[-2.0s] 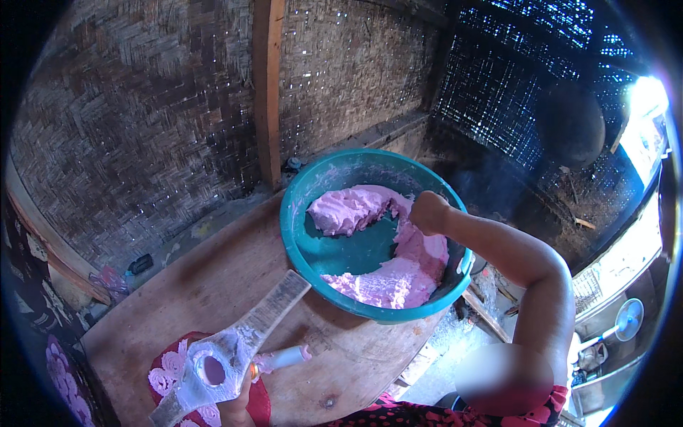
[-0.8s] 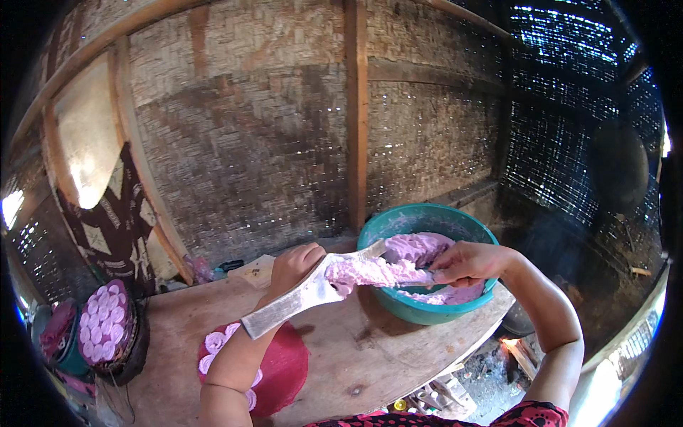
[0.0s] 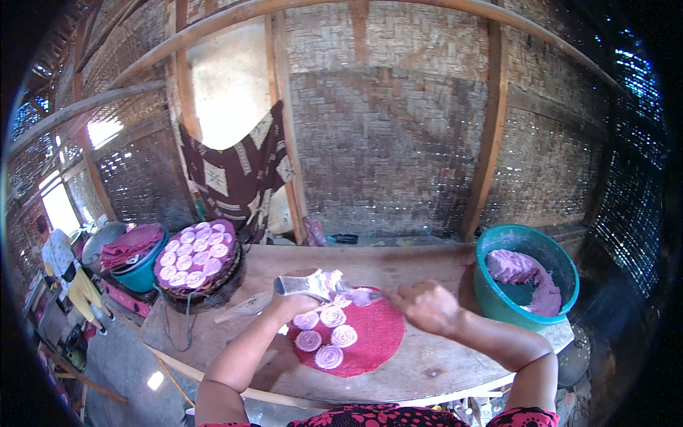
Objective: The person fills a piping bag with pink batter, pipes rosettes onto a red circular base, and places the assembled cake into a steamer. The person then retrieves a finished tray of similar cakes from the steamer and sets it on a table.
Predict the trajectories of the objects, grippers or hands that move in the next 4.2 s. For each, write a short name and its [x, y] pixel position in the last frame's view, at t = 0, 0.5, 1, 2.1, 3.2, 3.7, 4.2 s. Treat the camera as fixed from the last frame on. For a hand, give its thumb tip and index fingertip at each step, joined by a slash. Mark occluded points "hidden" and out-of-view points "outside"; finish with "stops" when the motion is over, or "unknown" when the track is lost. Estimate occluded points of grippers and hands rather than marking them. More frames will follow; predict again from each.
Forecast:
wooden dough press with orange can barrel: [316, 285] [267, 283] [270, 309] [270, 281] [279, 272] [291, 332] [320, 352]
wooden plunger with crossbar handle: [252, 305] [252, 305] [252, 305] [252, 305] [346, 331] [348, 290] [336, 339]
flat dough spatula: [368, 296] [303, 272] [294, 305] [305, 289] [529, 301] stops
left hand: [328, 293]/[324, 282] [282, 282]/[273, 271] [268, 300]/[260, 295] [264, 274]/[255, 267] [275, 277]/[283, 276] [315, 334]/[309, 322] [352, 385]/[359, 359]
right hand: [406, 304]/[396, 291] [348, 276]/[335, 263] [327, 309]/[315, 298] [330, 314]/[321, 292] [363, 297]/[324, 313] [337, 320]/[352, 258] [350, 389]/[333, 316]

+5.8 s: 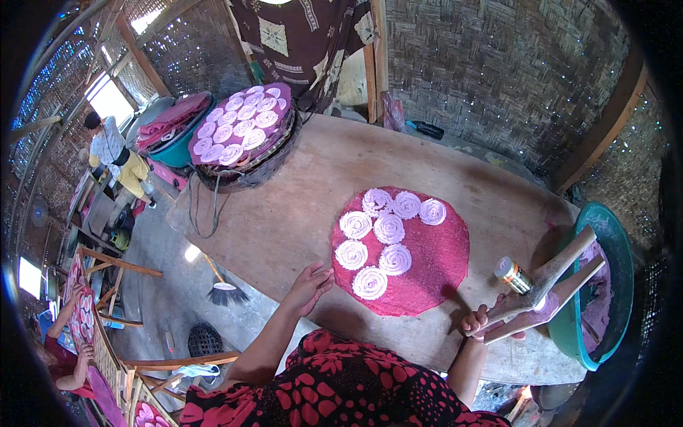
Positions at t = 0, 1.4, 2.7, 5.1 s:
wooden dough press with orange can barrel: [537, 288] [515, 285] [376, 245] [364, 262]
wooden plunger with crossbar handle: [553, 303] [537, 295] [421, 221] [384, 236]
round red mat with pink rosettes: [400, 251] [389, 223] [388, 251] [388, 251]
left hand: [327, 275]/[326, 267] [409, 286]/[413, 258] [332, 141]/[364, 135] [286, 173]/[294, 180]
right hand: [501, 322]/[493, 309] [518, 327]/[489, 296] [455, 254]/[410, 276] [365, 273]/[363, 251]

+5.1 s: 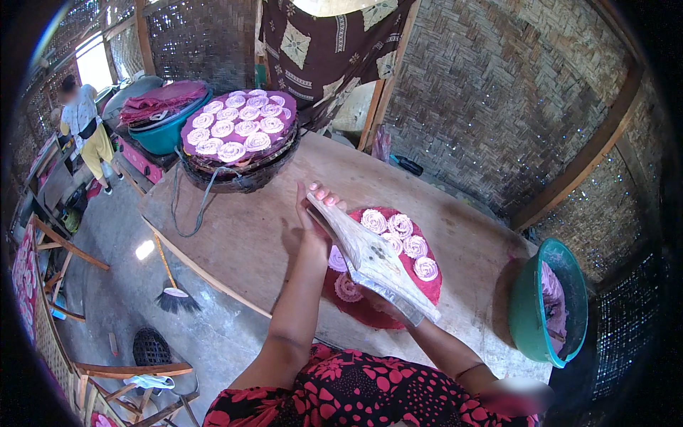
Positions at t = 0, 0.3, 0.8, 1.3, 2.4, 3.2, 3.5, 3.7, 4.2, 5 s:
wooden dough press with orange can barrel: [361, 278] [363, 274] [395, 291] [406, 294] [416, 278] [420, 248] [412, 264] [416, 263] [414, 259] [436, 260]
wooden plunger with crossbar handle: [374, 256] [379, 255] [408, 274] [420, 277] [428, 257] [435, 232] [422, 249] [426, 246] [426, 246] [447, 241]
left hand: [296, 183]/[308, 191] [298, 173]/[318, 184] [341, 213]/[363, 220] [344, 205]/[366, 215] [356, 199]/[363, 207] [354, 156]/[384, 170] [359, 190]/[380, 198] [359, 188]/[379, 196] [363, 180]/[380, 192] [390, 171]/[394, 183]
right hand: [354, 289]/[352, 268] [377, 271]/[365, 260] [433, 280]/[416, 309] [444, 281]/[433, 314] [428, 286]/[408, 282] [465, 242]/[437, 269] [439, 247]/[426, 275] [443, 246]/[433, 276] [447, 247]/[447, 283] [463, 254]/[441, 260]

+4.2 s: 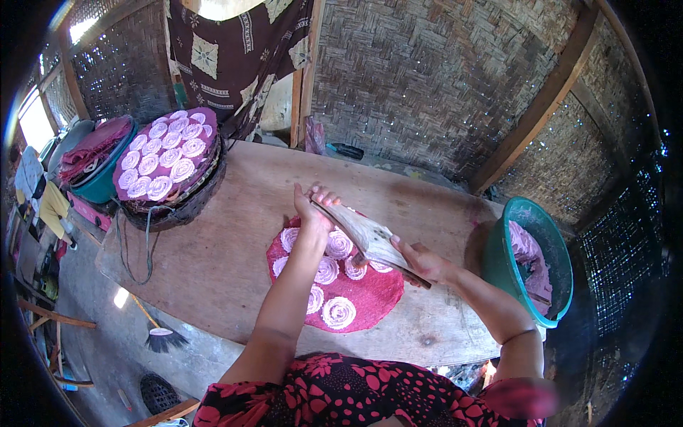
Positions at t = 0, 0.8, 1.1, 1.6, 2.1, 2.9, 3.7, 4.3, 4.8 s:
wooden dough press with orange can barrel: [365, 256] [389, 253] [376, 247] hidden hidden [314, 336] [355, 338] [361, 219] [309, 163]
wooden plunger with crossbar handle: [375, 239] [396, 232] [387, 229] [372, 236] [364, 233] [302, 325] [372, 330] [449, 221] [324, 207]
left hand: [294, 183]/[314, 192] [318, 169]/[324, 181] [293, 157]/[305, 173] [272, 153]/[284, 174] [252, 141]/[271, 167] [339, 341]/[341, 321] [390, 346]/[395, 324] [375, 218]/[385, 197] [332, 173]/[322, 147]
right hand: [397, 238]/[407, 273] [417, 240]/[394, 251] [385, 216]/[371, 215] [356, 223]/[350, 216] [352, 223]/[345, 214] [352, 312]/[358, 308] [349, 314]/[342, 299] [526, 230]/[518, 227] [532, 294]/[535, 295]

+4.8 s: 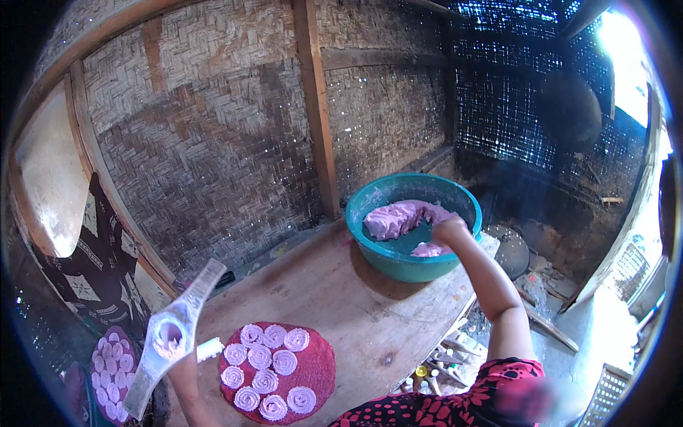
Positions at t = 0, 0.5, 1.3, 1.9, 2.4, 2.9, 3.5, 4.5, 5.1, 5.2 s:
wooden dough press with orange can barrel: [171, 333] [225, 325] [156, 346] [213, 328] [265, 371] [291, 361] [310, 347] [315, 347] [298, 355] [297, 356]
wooden plunger with crossbar handle: [203, 351] [203, 351] [203, 351] [303, 361] [293, 323] [261, 349] [296, 333] [298, 334] [292, 341] [291, 341]
flat dough spatula: [435, 243] [304, 297] [279, 251] [451, 239] stops
left hand: [187, 328]/[169, 318] [216, 318]/[207, 317] [170, 344]/[162, 338] [215, 335]/[219, 334] [284, 366]/[273, 360] [313, 378]/[304, 354] [225, 332]/[241, 323] [221, 335]/[234, 331] [213, 337]/[223, 339] [213, 337]/[224, 339]
right hand: [438, 242]/[442, 238] [363, 279]/[347, 280] [375, 256]/[344, 241] [320, 320]/[300, 365] [296, 338]/[282, 307] [293, 368]/[278, 341] [313, 323]/[336, 349] [315, 326]/[348, 342] [308, 321]/[307, 355] [307, 329]/[298, 356]

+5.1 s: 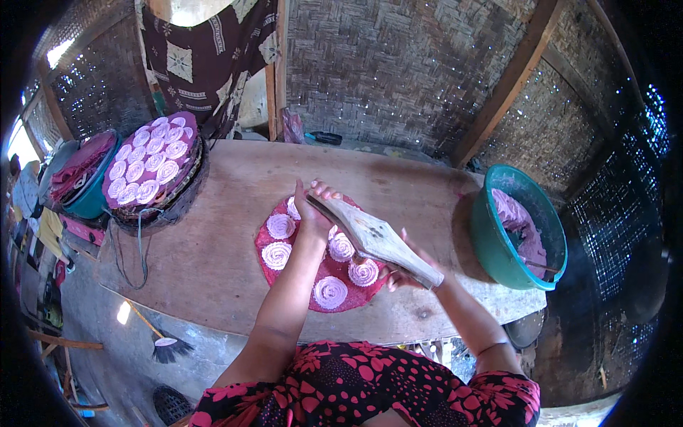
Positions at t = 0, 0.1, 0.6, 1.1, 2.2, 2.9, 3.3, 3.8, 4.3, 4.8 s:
wooden dough press with orange can barrel: [364, 251] [362, 252] [362, 260] [336, 246] [462, 271] stops
wooden plunger with crossbar handle: [374, 235] [372, 235] [367, 239] [365, 240] [452, 273] stops
left hand: [300, 178]/[312, 186] [300, 179]/[311, 187] [280, 170]/[294, 184] [271, 141]/[306, 165] [222, 282]/[220, 276] [241, 282]/[236, 267] [276, 318]/[282, 306] [414, 364]/[427, 359] [459, 331]/[476, 327] [448, 329]/[470, 314]
right hand: [406, 230]/[377, 257] [398, 235]/[366, 252] [360, 275]/[358, 275] [390, 266]/[375, 268] [402, 296]/[403, 294] [396, 295]/[398, 290] [392, 378]/[391, 379] outside outside outside

